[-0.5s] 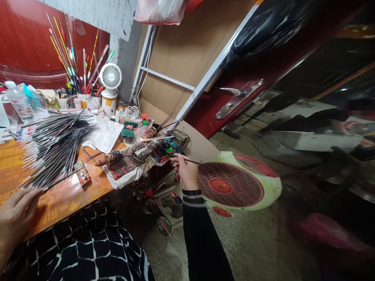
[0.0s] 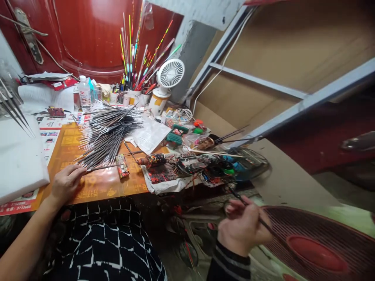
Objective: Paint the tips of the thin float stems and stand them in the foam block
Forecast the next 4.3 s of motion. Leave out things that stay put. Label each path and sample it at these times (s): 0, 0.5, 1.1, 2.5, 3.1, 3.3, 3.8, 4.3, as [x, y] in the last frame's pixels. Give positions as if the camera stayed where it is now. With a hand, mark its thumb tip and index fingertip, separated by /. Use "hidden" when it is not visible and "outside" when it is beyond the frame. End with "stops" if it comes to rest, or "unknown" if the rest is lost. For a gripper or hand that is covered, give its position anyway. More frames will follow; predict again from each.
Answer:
thin dark paintbrush: [258, 219] [173, 214] [153, 211] [120, 209] [96, 211] stops
thin black float stem: [101, 168] [96, 169] [98, 169] [98, 174] [96, 176] stops
left hand: [83, 173]/[87, 170] [78, 174]/[82, 172] [77, 175]/[82, 172] [81, 178]/[87, 175] [82, 179]/[86, 179] stops
right hand: [250, 204]/[241, 197] [165, 201]/[162, 193] [145, 200]/[142, 193] [116, 202]/[111, 194] [95, 206]/[87, 199] stops

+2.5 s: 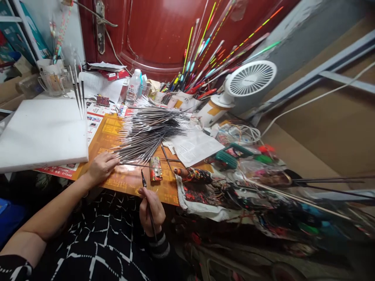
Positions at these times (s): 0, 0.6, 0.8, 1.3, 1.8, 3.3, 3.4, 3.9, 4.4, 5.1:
thin dark paintbrush: [149, 207] [125, 199] [125, 199] [125, 200] [125, 200] [156, 205] [155, 205] [152, 198] stops
right hand: [144, 199]/[144, 190] [123, 194]/[120, 185] [123, 194]/[120, 185] [123, 193]/[120, 184] [123, 192]/[120, 184] [151, 195]/[151, 188] [151, 194]/[151, 187] [150, 192]/[152, 184] [150, 191]/[153, 183] [150, 192]/[150, 182]

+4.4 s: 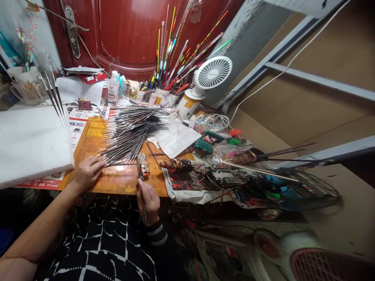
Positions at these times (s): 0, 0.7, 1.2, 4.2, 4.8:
thin black float stem: [118, 165] [118, 164] [119, 164] [49, 102] [49, 102]

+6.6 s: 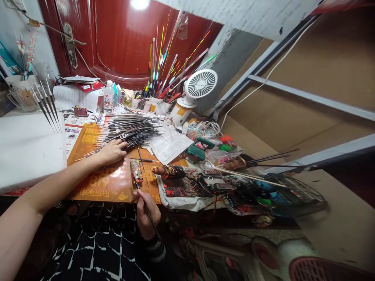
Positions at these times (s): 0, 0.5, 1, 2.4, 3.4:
thin dark paintbrush: [146, 208] [150, 209] [188, 236] [243, 262] [241, 259]
left hand: [124, 155]/[122, 156] [118, 159]/[121, 157] [108, 166]/[106, 166] [151, 130]/[150, 128] [91, 167]/[91, 165]
right hand: [141, 198]/[137, 193] [144, 200]/[140, 194] [178, 220]/[176, 210] [241, 263]/[234, 245] [243, 262]/[231, 244]

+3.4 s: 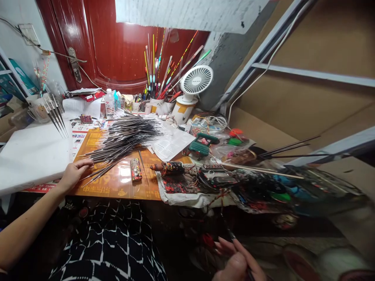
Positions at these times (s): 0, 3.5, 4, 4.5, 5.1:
thin dark paintbrush: [239, 251] [323, 208] [349, 225] [320, 224] [206, 229]
thin black float stem: [97, 162] hidden hidden [112, 160] [111, 167]
right hand: [238, 253]/[231, 238] [291, 192]/[280, 193] [309, 201]/[295, 200] [296, 206]/[287, 203] [195, 212]/[192, 202]

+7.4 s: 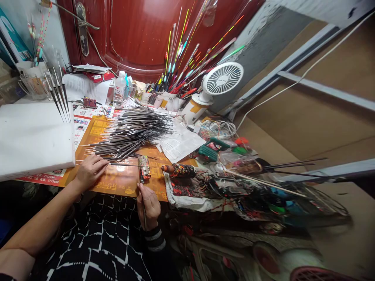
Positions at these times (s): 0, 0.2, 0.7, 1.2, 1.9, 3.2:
thin dark paintbrush: [142, 197] [142, 197] [143, 196] [143, 195] [116, 201] [113, 201]
right hand: [140, 193]/[141, 186] [140, 193]/[141, 186] [140, 192]/[141, 184] [141, 192]/[142, 183] [114, 197]/[111, 189] [113, 196]/[110, 188]

